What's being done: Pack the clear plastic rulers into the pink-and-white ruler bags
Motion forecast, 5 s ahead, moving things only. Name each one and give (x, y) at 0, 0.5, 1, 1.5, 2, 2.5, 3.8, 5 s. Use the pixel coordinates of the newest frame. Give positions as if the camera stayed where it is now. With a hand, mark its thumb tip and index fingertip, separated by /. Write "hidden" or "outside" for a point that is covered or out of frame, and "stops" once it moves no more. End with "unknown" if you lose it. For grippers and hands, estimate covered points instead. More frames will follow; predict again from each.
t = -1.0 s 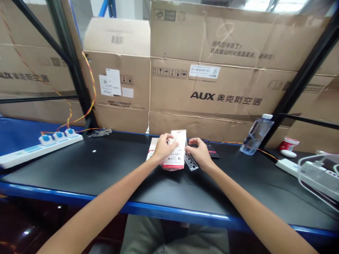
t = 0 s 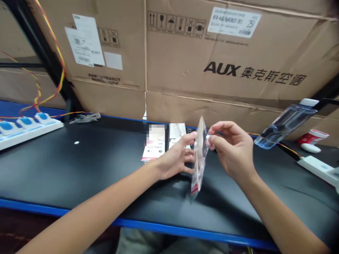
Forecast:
pink-and-white ruler bag: (199, 157) (198, 145) (178, 118) (180, 119) (187, 133) (178, 138) (193, 168) (186, 142)
left hand: (199, 135)/(206, 147) (202, 161)/(198, 136) (180, 128)/(165, 116) (183, 130)/(169, 120) (177, 132)/(168, 125) (182, 141)/(181, 136) (194, 158)/(195, 142) (179, 142)/(172, 138)
right hand: (211, 137)/(216, 130) (205, 139)/(207, 134) unknown

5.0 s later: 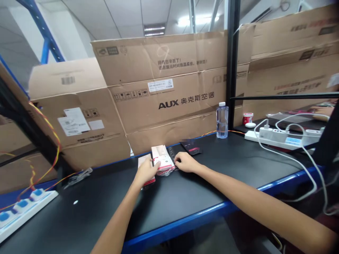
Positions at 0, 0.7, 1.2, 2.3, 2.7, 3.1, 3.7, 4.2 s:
pink-and-white ruler bag: (145, 168) (144, 172) (144, 169) (144, 175) (144, 172) (144, 169) (156, 171) (159, 182)
clear plastic stencil ruler: (173, 156) (178, 159) (180, 155) (179, 162) (181, 161) (179, 160) (181, 167) (183, 170)
left hand: (160, 161)/(156, 161) (150, 166)/(141, 166) (149, 167)/(147, 169) (152, 168)/(150, 170) (149, 166)/(148, 168) (143, 158)/(143, 160) (154, 160)/(159, 161) (163, 165)/(167, 169)
right hand: (177, 164)/(175, 165) (180, 165)/(182, 159) (180, 158)/(182, 157) (180, 165)/(181, 164) (181, 161)/(181, 160) (180, 157)/(178, 155) (165, 162)/(169, 161) (164, 164)/(168, 166)

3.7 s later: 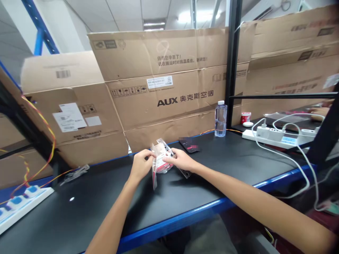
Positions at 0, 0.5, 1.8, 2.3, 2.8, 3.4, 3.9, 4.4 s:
pink-and-white ruler bag: (154, 168) (157, 179) (167, 165) (168, 155) (166, 156) (158, 152) (150, 151) (148, 151)
clear plastic stencil ruler: (179, 164) (181, 168) (177, 152) (180, 152) (179, 151) (179, 154) (180, 168) (182, 169)
left hand: (151, 157)/(157, 159) (161, 163)/(165, 167) (163, 159)/(164, 155) (165, 154)/(165, 151) (170, 161)/(165, 151) (163, 159)/(155, 151) (155, 154)/(147, 151) (150, 152)/(145, 151)
right hand: (163, 159)/(167, 158) (162, 161)/(166, 163) (172, 156)/(170, 150) (172, 150)/(171, 145) (170, 148)/(171, 147) (168, 152)/(172, 143) (169, 158)/(165, 153) (170, 161)/(165, 156)

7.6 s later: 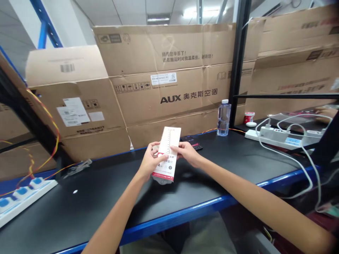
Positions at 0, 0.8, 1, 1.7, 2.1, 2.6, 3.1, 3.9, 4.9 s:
left hand: (170, 155)/(161, 145) (170, 156)/(169, 150) (170, 156)/(169, 151) (171, 157)/(171, 152) (169, 158)/(169, 151) (170, 156)/(170, 150) (170, 159)/(171, 152) (168, 154)/(164, 151) (163, 156)/(158, 154)
right hand: (170, 147)/(168, 150) (169, 152)/(167, 154) (169, 153)/(165, 154) (170, 152)/(166, 155) (170, 152)/(166, 154) (172, 150)/(166, 155) (168, 152)/(170, 158) (174, 142)/(174, 147) (172, 157)/(168, 146)

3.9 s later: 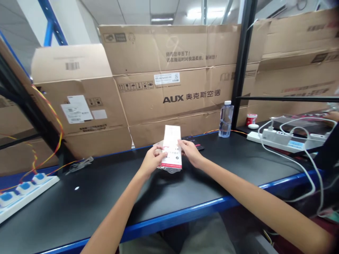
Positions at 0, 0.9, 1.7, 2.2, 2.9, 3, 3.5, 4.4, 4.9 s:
pink-and-white ruler bag: (172, 148) (166, 153) stops
left hand: (170, 153)/(166, 151) (164, 155)/(159, 153) (148, 157)/(142, 153) (150, 162)/(143, 156) (161, 210)/(152, 188) (162, 215)/(155, 191) (187, 253)/(180, 209) (156, 176)/(152, 164) (153, 160)/(154, 156)
right hand: (176, 142)/(175, 147) (173, 157)/(170, 146) (175, 160)/(173, 153) (178, 163)/(176, 155) (194, 196)/(190, 175) (195, 201)/(190, 178) (200, 235)/(190, 194) (189, 184)/(180, 168) (172, 155)/(169, 149)

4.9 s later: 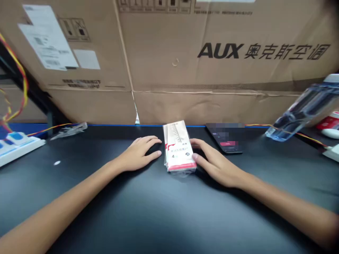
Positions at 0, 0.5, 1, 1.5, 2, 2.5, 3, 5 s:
pink-and-white ruler bag: (179, 147) (179, 147) (179, 147) (179, 147) (179, 147) (179, 147) (179, 147) (175, 172)
left hand: (160, 152)/(162, 143) (158, 166)/(165, 144) (158, 164)/(165, 143) (159, 162)/(165, 142) (160, 163)/(166, 145) (159, 163)/(165, 146) (159, 163)/(165, 146) (171, 167)/(172, 165)
right hand: (193, 155)/(187, 141) (194, 167)/(188, 139) (194, 172)/(187, 141) (191, 171)/(185, 148) (194, 170)/(186, 146) (193, 172)/(186, 147) (195, 174)/(187, 146) (205, 221)/(187, 174)

